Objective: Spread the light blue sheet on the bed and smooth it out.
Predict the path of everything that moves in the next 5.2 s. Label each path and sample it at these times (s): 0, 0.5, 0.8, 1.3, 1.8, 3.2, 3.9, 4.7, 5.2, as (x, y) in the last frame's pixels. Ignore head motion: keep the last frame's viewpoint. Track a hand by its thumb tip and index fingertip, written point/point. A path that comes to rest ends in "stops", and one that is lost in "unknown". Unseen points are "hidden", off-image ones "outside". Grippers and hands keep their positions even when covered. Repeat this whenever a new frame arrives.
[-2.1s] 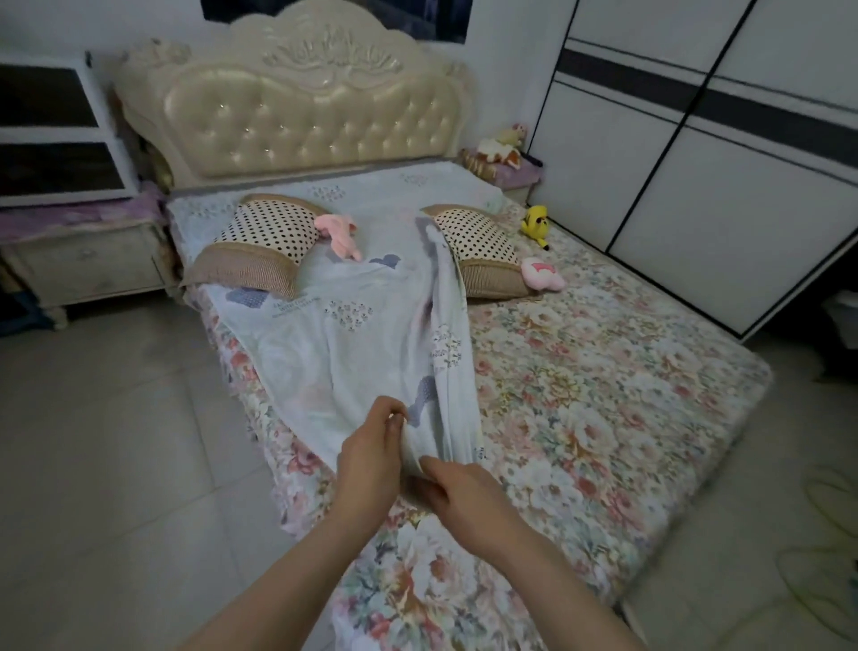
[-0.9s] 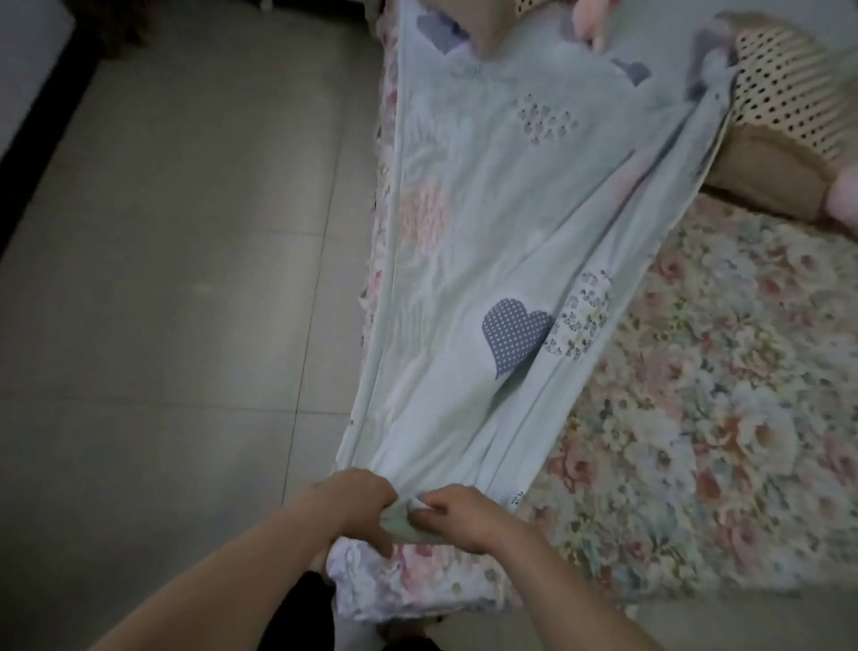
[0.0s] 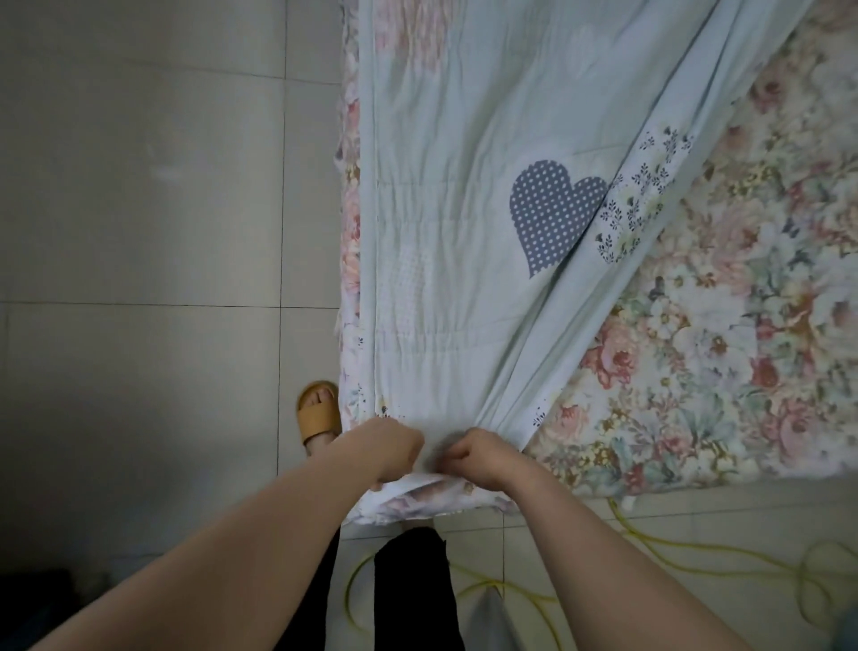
light blue heart-print sheet: (503, 161) (502, 130) outside stops
left hand: (396, 464)/(400, 464) (411, 454)/(406, 444) (515, 362)/(514, 328) outside outside outside outside outside outside
right hand: (442, 469)/(443, 476) (469, 431)/(450, 429) (573, 359)/(528, 322) outside outside outside unknown

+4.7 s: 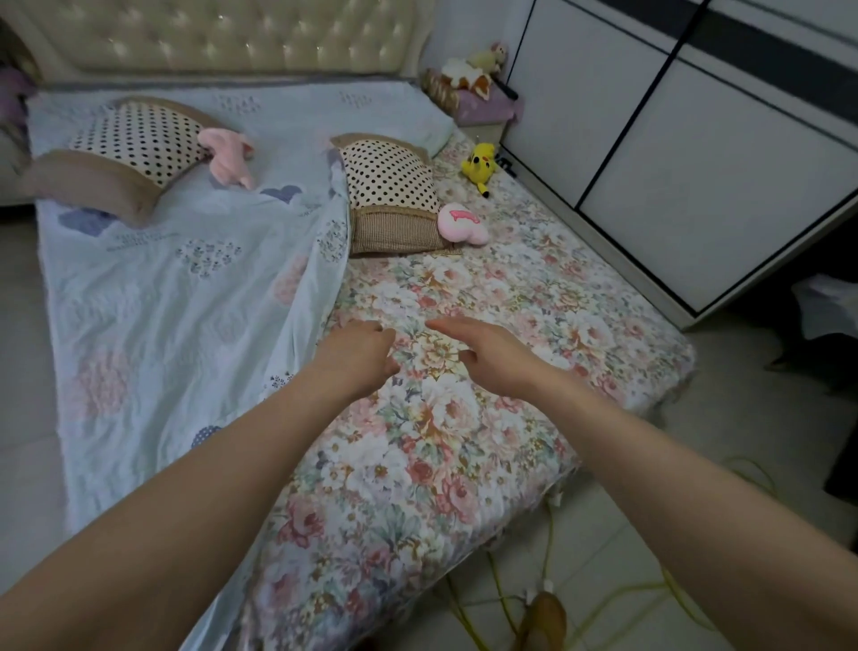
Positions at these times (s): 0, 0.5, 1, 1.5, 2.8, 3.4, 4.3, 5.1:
light blue heart-print sheet: (208, 268) (208, 268) (208, 268) (208, 268) (232, 321) (313, 361) (284, 230) (284, 230)
polka-dot pillow with brown ends: (391, 191) (391, 191) (391, 191) (391, 191) (391, 191) (391, 191) (391, 191) (390, 228)
left hand: (398, 362)/(384, 345) (393, 373)/(377, 351) (359, 379)/(341, 358) (330, 368)/(315, 350) (326, 366)/(323, 373) (457, 468)/(445, 481) (438, 354)/(427, 350) (424, 221)/(401, 205)
right hand: (469, 347)/(430, 318) (463, 350)/(424, 323) (409, 352)/(369, 336) (377, 324)/(342, 313) (345, 352)/(346, 356) (457, 445)/(459, 447) (449, 344)/(436, 337) (429, 216)/(432, 194)

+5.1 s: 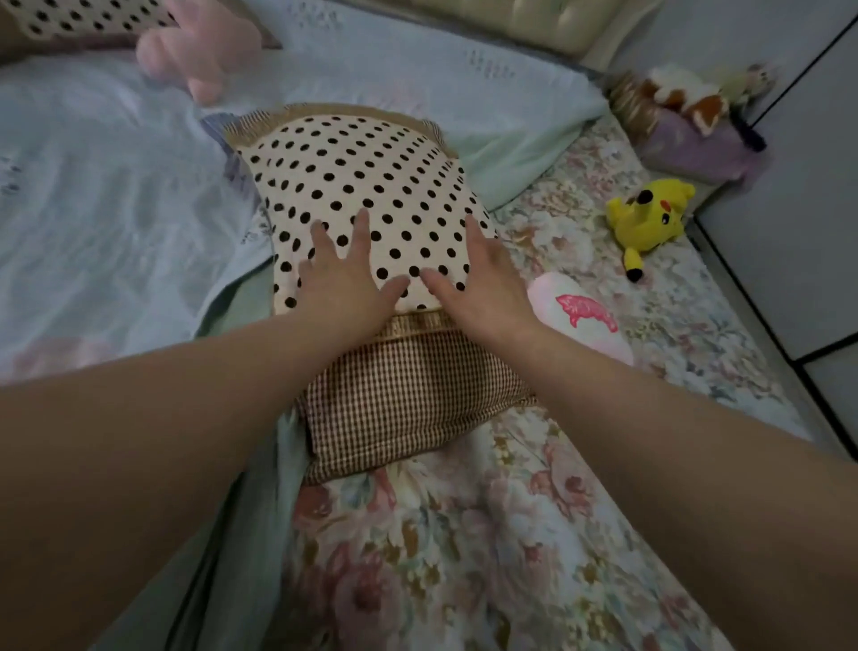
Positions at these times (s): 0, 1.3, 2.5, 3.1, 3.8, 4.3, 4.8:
polka-dot pillow with brown ends: (382, 262) (418, 331) outside stops
pink heart cushion: (583, 319) (583, 319) (583, 319) (583, 319) (550, 346) (391, 352) (99, 8)
left hand: (406, 274)/(359, 205) (297, 320)/(339, 241) outside (616, 451)/(610, 342) (566, 404)/(578, 350) (396, 478)/(413, 393) unknown
right hand: (422, 265)/(470, 212) (419, 329)/(419, 284) (85, 351)/(51, 227) (627, 426)/(630, 347) (579, 386)/(573, 350) (449, 422)/(441, 376) unknown

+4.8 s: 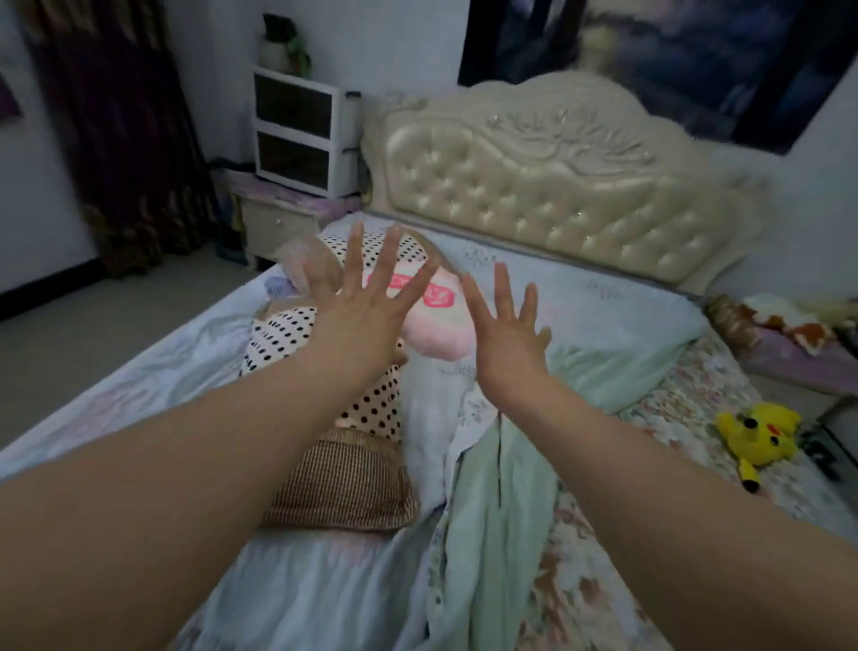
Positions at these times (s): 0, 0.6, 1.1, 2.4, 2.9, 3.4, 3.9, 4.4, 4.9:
pink heart cushion: (432, 309) (454, 337) (468, 355) stops
left hand: (421, 359)/(437, 258) (670, 435)/(711, 215) unknown
right hand: (499, 363)/(468, 278) (765, 459)/(733, 239) unknown

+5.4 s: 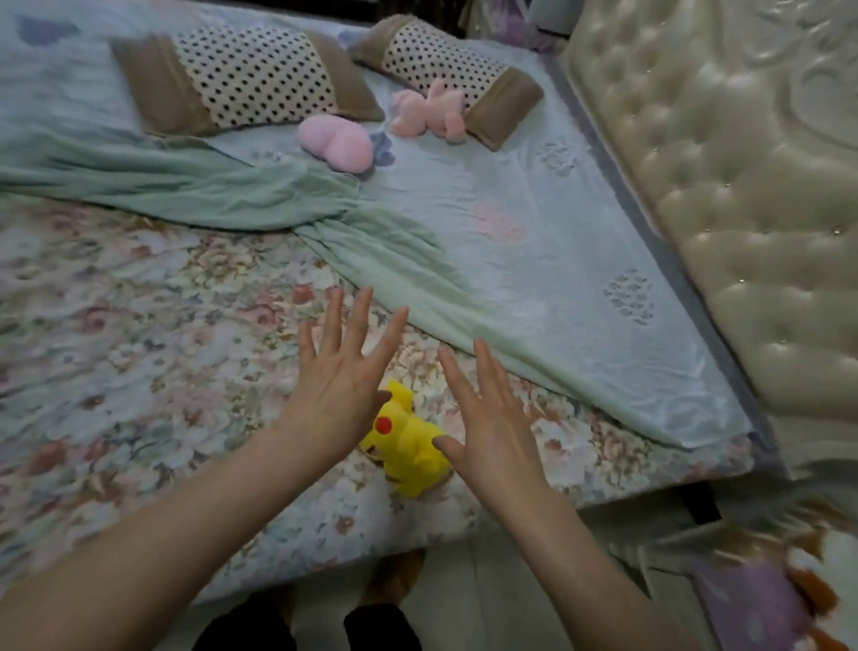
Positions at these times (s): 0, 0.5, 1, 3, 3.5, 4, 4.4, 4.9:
light blue heart-print sheet: (402, 201) (402, 201) (402, 201) hidden hidden hidden (426, 295) (395, 295)
yellow Pikachu plush: (406, 446) (390, 428) (443, 338) (488, 213) stops
left hand: (391, 392)/(398, 301) (374, 438)/(367, 386) (446, 322)/(440, 290) unknown
right hand: (433, 431)/(447, 342) (378, 442)/(388, 385) (433, 330)/(467, 315) unknown

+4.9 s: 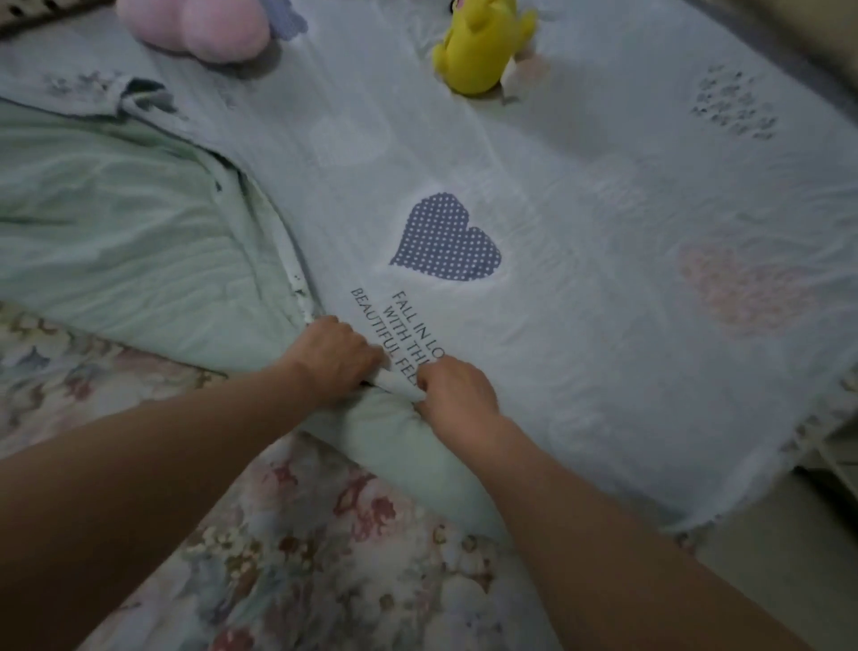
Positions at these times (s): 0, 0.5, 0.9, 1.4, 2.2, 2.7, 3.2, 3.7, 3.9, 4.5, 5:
light blue heart-print sheet: (402, 215) (370, 331) (293, 472) (69, 445) outside outside outside outside outside hidden hidden
left hand: (378, 358)/(383, 348) outside outside outside outside outside outside outside outside outside unknown
right hand: (427, 390)/(422, 385) outside outside outside outside outside outside outside outside unknown

